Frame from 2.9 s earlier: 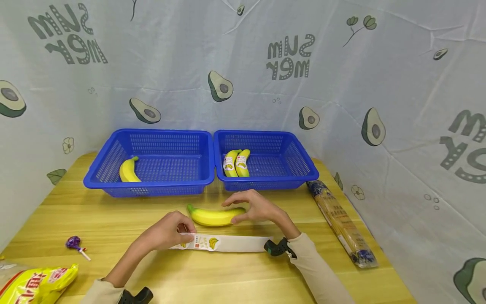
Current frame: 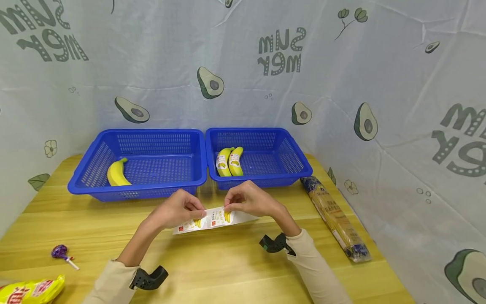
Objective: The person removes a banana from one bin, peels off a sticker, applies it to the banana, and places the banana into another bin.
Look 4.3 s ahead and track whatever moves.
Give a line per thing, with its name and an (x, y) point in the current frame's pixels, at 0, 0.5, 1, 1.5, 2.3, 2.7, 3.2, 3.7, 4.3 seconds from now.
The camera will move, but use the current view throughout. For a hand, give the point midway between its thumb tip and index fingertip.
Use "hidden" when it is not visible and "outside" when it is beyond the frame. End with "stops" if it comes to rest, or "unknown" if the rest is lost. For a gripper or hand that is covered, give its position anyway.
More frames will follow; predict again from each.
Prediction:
banana label sticker: (190, 225) (191, 236) (189, 248) (184, 254) stops
white sticker backing strip: (221, 219) (221, 228) (226, 240) (221, 244) stops
left hand: (214, 218) (216, 228) (212, 241) (205, 249) (214, 216) (212, 214) (210, 214) (208, 215) (216, 220)
right hand: (234, 212) (238, 217) (241, 219) (236, 217) (228, 211) stops

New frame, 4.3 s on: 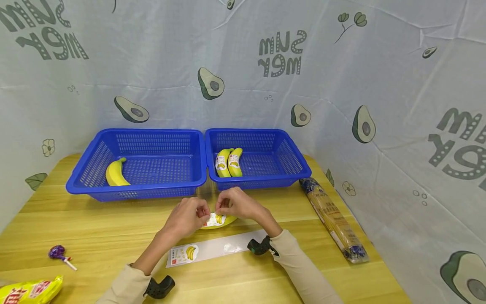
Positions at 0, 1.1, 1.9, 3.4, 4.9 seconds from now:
yellow banana: (211, 222) (211, 222) (212, 223) (234, 208) (244, 148)
banana label sticker: (214, 220) (213, 221) (213, 222) (235, 211) (242, 145)
left hand: (216, 220) (216, 224) (209, 225) (215, 188) (221, 178)
right hand: (225, 213) (227, 222) (225, 221) (246, 212) (252, 144)

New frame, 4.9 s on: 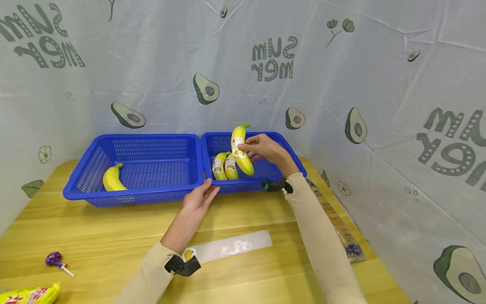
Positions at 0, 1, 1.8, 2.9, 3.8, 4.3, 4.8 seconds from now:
yellow banana: (239, 150) (240, 156) (241, 165) stops
banana label sticker: (238, 148) (238, 152) (241, 164) stops
left hand: (218, 180) (218, 180) (218, 180) (218, 179) (211, 191) (176, 196) (133, 193)
right hand: (247, 146) (249, 155) (251, 167) (253, 165) (252, 142) (221, 140) (186, 156)

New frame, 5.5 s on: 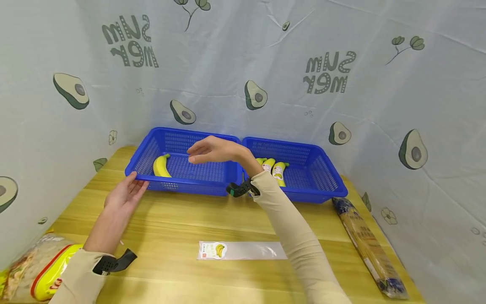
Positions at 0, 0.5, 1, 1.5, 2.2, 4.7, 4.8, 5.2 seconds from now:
yellow banana: (160, 167) (159, 170) (179, 163) (181, 163) (181, 163) (207, 160) (210, 163) (225, 180)
right hand: (195, 157) (160, 161) (191, 158) (198, 153) (194, 160) (229, 162) (232, 165) (248, 182)

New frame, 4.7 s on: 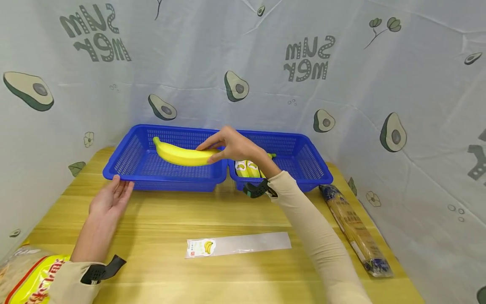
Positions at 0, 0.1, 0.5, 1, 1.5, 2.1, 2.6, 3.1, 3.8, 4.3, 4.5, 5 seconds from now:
yellow banana: (186, 156) (189, 159) (206, 176) (218, 195) (225, 210) (227, 217) stops
banana label sticker: (202, 247) (202, 247) (202, 247) (202, 247) (202, 247) (202, 247) (202, 247) (202, 247) (202, 247) (203, 249) (204, 251) (213, 252)
white sticker backing strip: (238, 244) (238, 244) (238, 244) (238, 244) (238, 244) (238, 244) (238, 244) (238, 244) (238, 244) (239, 246) (240, 247) (250, 253)
right hand: (210, 157) (214, 161) (231, 176) (243, 197) (249, 210) (251, 217) (250, 219) (251, 219) (244, 217) (222, 251) (219, 253) (229, 255)

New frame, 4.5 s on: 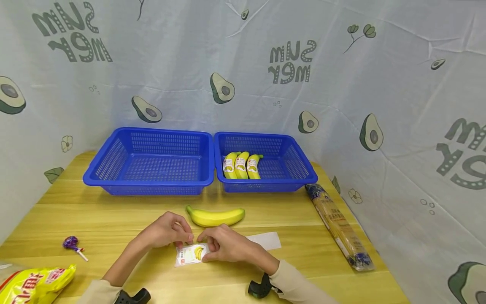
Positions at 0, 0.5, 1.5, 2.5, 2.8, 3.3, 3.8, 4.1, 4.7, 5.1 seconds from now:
banana label sticker: (192, 254) (201, 255) (220, 237) (222, 233) (222, 233) (219, 232) (220, 232) (222, 233) (224, 234) (230, 238)
white sticker backing strip: (229, 248) (239, 254) (254, 242) (251, 230) (251, 231) (251, 234) (251, 231) (251, 232) (249, 235) (246, 238)
left hand: (198, 240) (202, 244) (219, 228) (219, 222) (219, 222) (218, 221) (216, 224) (215, 225) (214, 231) (209, 233)
right hand: (208, 255) (217, 257) (224, 232) (225, 230) (228, 229) (236, 230) (238, 228) (239, 228) (241, 229) (245, 233)

